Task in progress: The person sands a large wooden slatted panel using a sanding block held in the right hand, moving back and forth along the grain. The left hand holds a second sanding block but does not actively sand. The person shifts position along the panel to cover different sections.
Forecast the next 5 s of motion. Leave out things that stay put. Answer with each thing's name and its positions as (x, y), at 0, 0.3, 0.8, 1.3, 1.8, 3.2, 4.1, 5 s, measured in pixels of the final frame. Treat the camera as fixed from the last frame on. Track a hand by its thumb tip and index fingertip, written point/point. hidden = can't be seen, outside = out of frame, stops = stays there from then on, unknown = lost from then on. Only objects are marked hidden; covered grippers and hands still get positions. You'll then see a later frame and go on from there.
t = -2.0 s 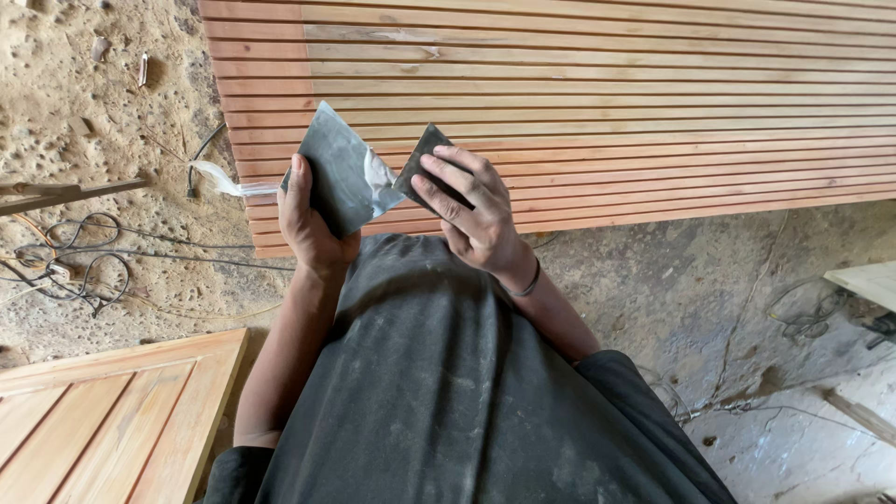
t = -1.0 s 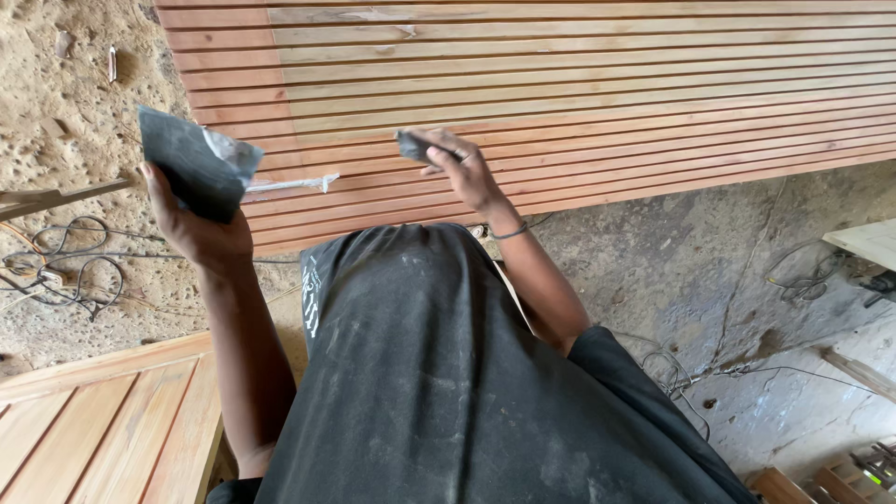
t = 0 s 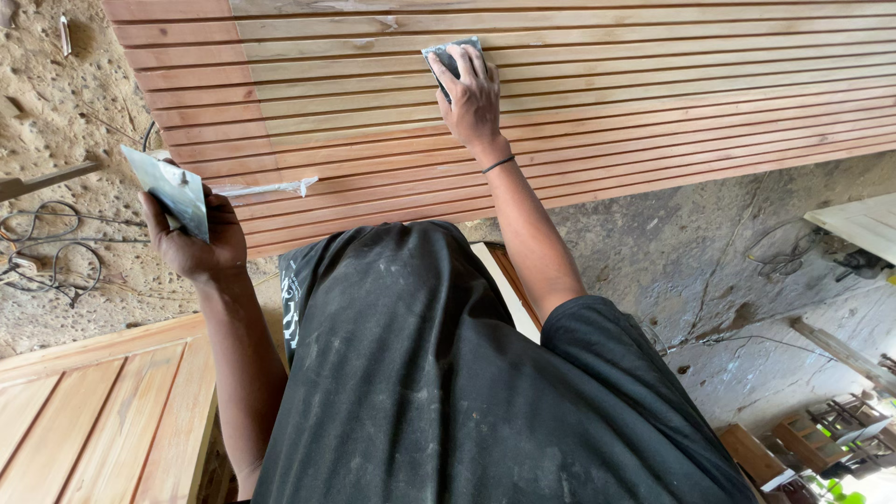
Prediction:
large metal putty scraper: (171, 192) (182, 190) (185, 185) (193, 183) (207, 182) (223, 191) (229, 192) (242, 201)
small dark putty scraper: (454, 66) (457, 70) (458, 63) (470, 54) (436, 60) (442, 32) (445, 35) (472, 43)
left hand: (138, 194)/(157, 165) (147, 189)/(162, 162) (152, 191)/(166, 167) (157, 186)/(175, 160) (173, 188)/(187, 163) (188, 193)/(205, 172) (195, 194)/(210, 167) (204, 199)/(217, 171)
right hand: (440, 88)/(431, 53) (441, 90)/(433, 56) (445, 84)/(438, 52) (462, 67)/(466, 40) (430, 74)/(430, 48) (430, 52)/(422, 16) (433, 52)/(424, 16) (460, 59)/(450, 24)

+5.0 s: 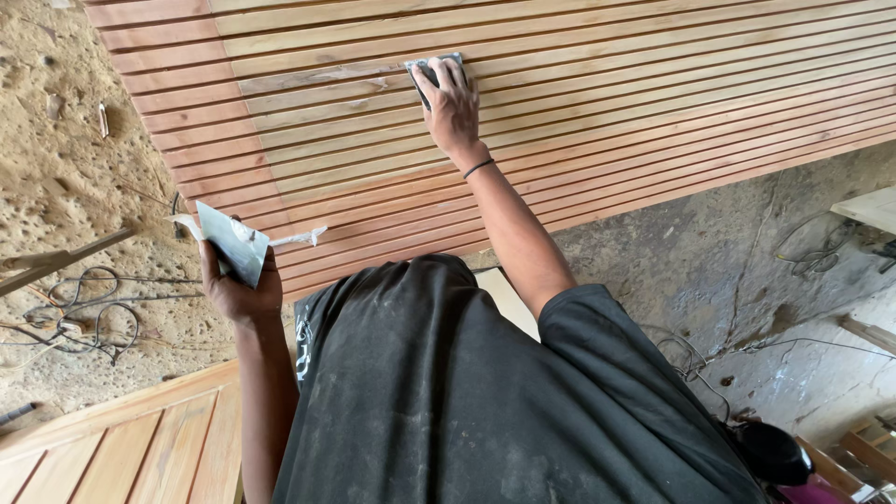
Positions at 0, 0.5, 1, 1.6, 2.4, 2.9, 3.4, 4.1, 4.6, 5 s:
large metal putty scraper: (234, 244) (238, 242) (241, 244) (241, 241) (242, 246) (350, 199) (274, 278) (192, 272) (163, 232) (185, 205)
small dark putty scraper: (437, 80) (451, 75) (460, 77) (478, 67) (385, 78) (426, 202) (384, 268) (322, 282) (365, 137) (350, 109)
left hand: (198, 245)/(210, 218) (202, 244)/(217, 221) (208, 245)/(222, 221) (207, 245)/(219, 222) (206, 247)/(218, 221) (298, 192)/(321, 182) (199, 283)/(225, 262) (125, 306)/(127, 288) (142, 235)/(147, 200) (162, 200)/(183, 165)
right hand: (428, 95)/(414, 66) (442, 93)/(429, 65) (453, 87)/(440, 63) (473, 81)/(468, 56) (389, 83)/(382, 65) (444, 220)/(422, 186) (402, 291)/(360, 279) (333, 305)/(298, 301) (372, 144)/(351, 127) (349, 125)/(332, 98)

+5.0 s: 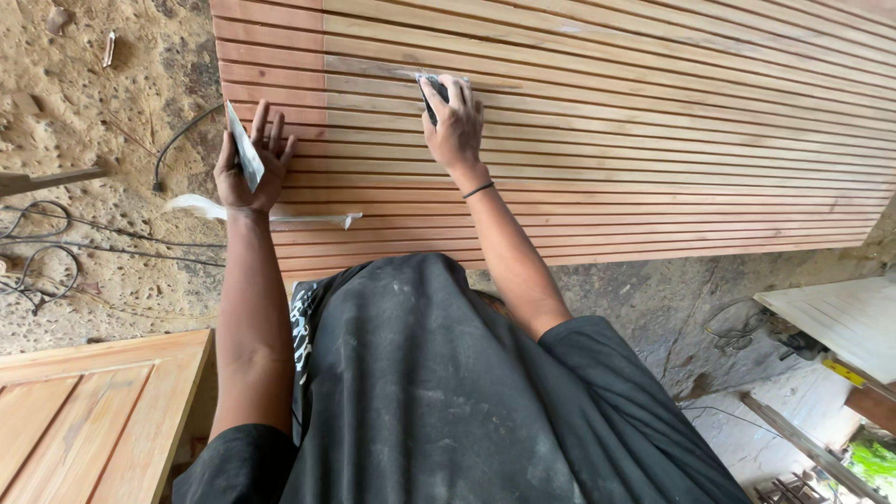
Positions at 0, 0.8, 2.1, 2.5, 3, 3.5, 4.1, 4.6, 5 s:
large metal putty scraper: (245, 147) (250, 161) (250, 163) (253, 162) (251, 164) (253, 165) (299, 149) (332, 121) (361, 143)
small dark putty scraper: (435, 95) (438, 97) (438, 97) (441, 96) (436, 94) (440, 93) (394, 102) (414, 165) (465, 164)
left hand: (226, 136)/(252, 107) (227, 141)/(257, 144) (229, 143)/(265, 137) (229, 140)/(267, 126) (228, 142)/(260, 128) (230, 141)/(263, 139) (268, 135)/(276, 116) (285, 118)/(309, 99) (323, 119)/(340, 117)
right hand: (429, 110)/(423, 81) (420, 111)/(417, 80) (420, 111)/(419, 80) (424, 108)/(420, 75) (422, 109)/(418, 81) (433, 102)/(434, 76) (390, 105)/(379, 79) (422, 182)/(398, 158) (465, 187)/(445, 164)

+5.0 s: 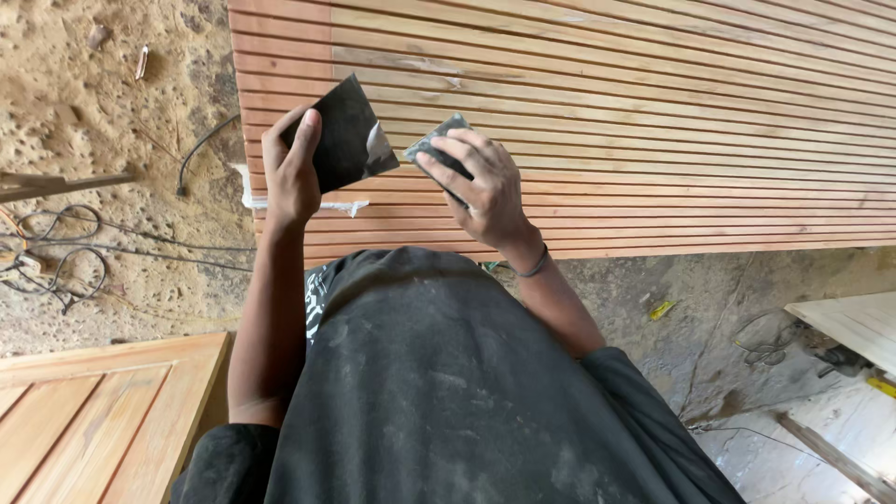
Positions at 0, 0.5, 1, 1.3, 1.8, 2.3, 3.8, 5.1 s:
large metal putty scraper: (349, 136) (358, 118) (284, 53) (289, 71) (293, 65) stops
small dark putty scraper: (444, 153) (427, 154) (473, 113) (494, 79) (495, 60) (493, 62) (493, 59) (501, 59)
left hand: (312, 111)/(329, 111) (327, 95)/(338, 100) (254, 29)/(278, 22) (257, 55)/(288, 44) (255, 45)/(288, 37) (257, 47)/(294, 42) (257, 46)/(301, 48) (258, 41)/(301, 44)
right hand: (446, 175)/(424, 152) (412, 175)/(392, 150) (465, 117)/(455, 90) (479, 96)/(477, 61) (475, 80)/(477, 40) (475, 83)/(475, 44) (477, 81)/(478, 44) (487, 79)/(486, 44)

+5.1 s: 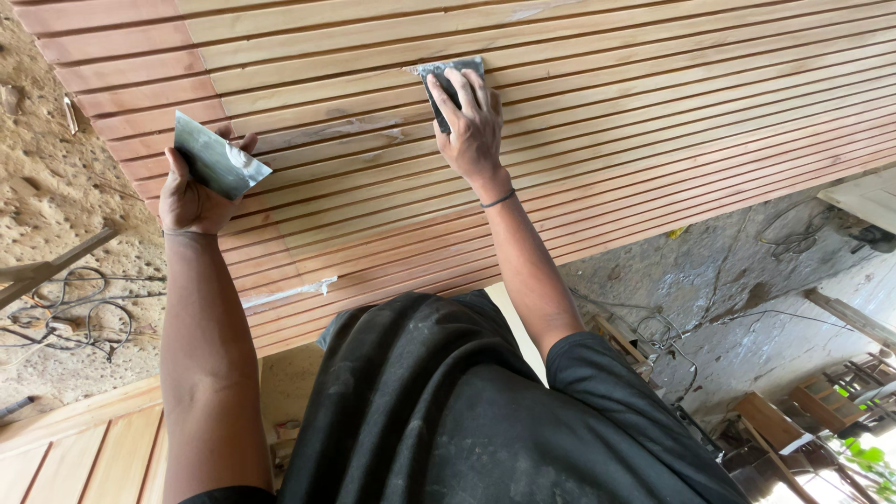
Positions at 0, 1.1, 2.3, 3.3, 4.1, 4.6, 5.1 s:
small dark putty scraper: (452, 90) (460, 72) (389, 106) (407, 108) (419, 101) stops
left hand: (162, 153)/(215, 127) (159, 147)/(208, 122) (177, 147)/(235, 126) (173, 146)/(229, 124) stops
right hand: (440, 113)/(430, 77) (450, 90)/(463, 56) (387, 128)/(360, 91) (404, 125)/(378, 88) (416, 121)/(392, 83) stops

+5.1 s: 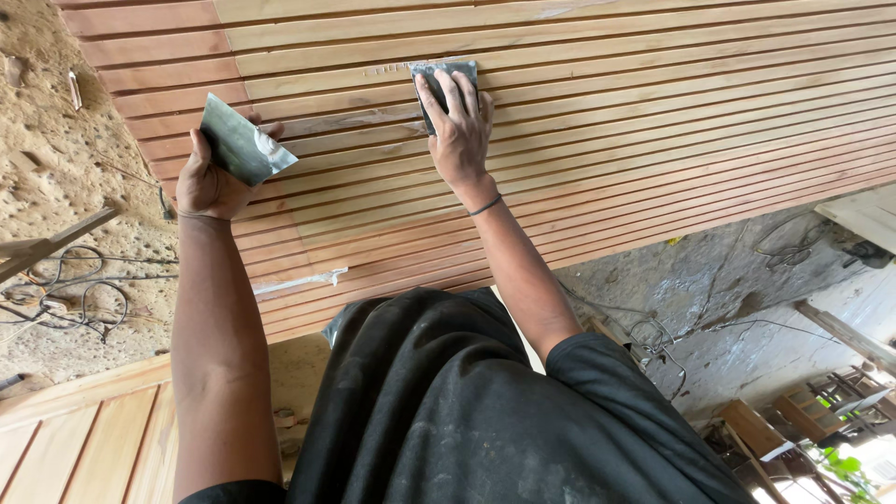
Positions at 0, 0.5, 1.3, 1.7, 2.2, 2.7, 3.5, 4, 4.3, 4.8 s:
large metal putty scraper: (244, 143) (249, 144) (248, 146) (255, 152) (298, 196) (460, 287) (371, 419) (361, 446) (359, 459) (367, 445)
small dark putty scraper: (445, 92) (425, 82) (491, 79) (373, 94) (473, 225) (553, 363) (500, 416) (443, 430) (426, 449) outside
left hand: (187, 133)/(246, 114) (190, 132)/(245, 111) (192, 137)/(245, 116) (199, 148)/(249, 123) (252, 202)/(285, 173) (417, 288)/(435, 270) (329, 439)/(349, 416) (335, 475)/(336, 429) (328, 491)/(334, 444) (296, 489)/(313, 448)
right hand: (442, 117)/(420, 76) (424, 99)/(425, 62) (491, 101)/(494, 64) (381, 116)/(378, 84) (503, 223)/(467, 197) (568, 369)/(553, 361) (502, 430)/(479, 437) (441, 450)/(409, 458) (431, 464)/(398, 478) (521, 497)/outside

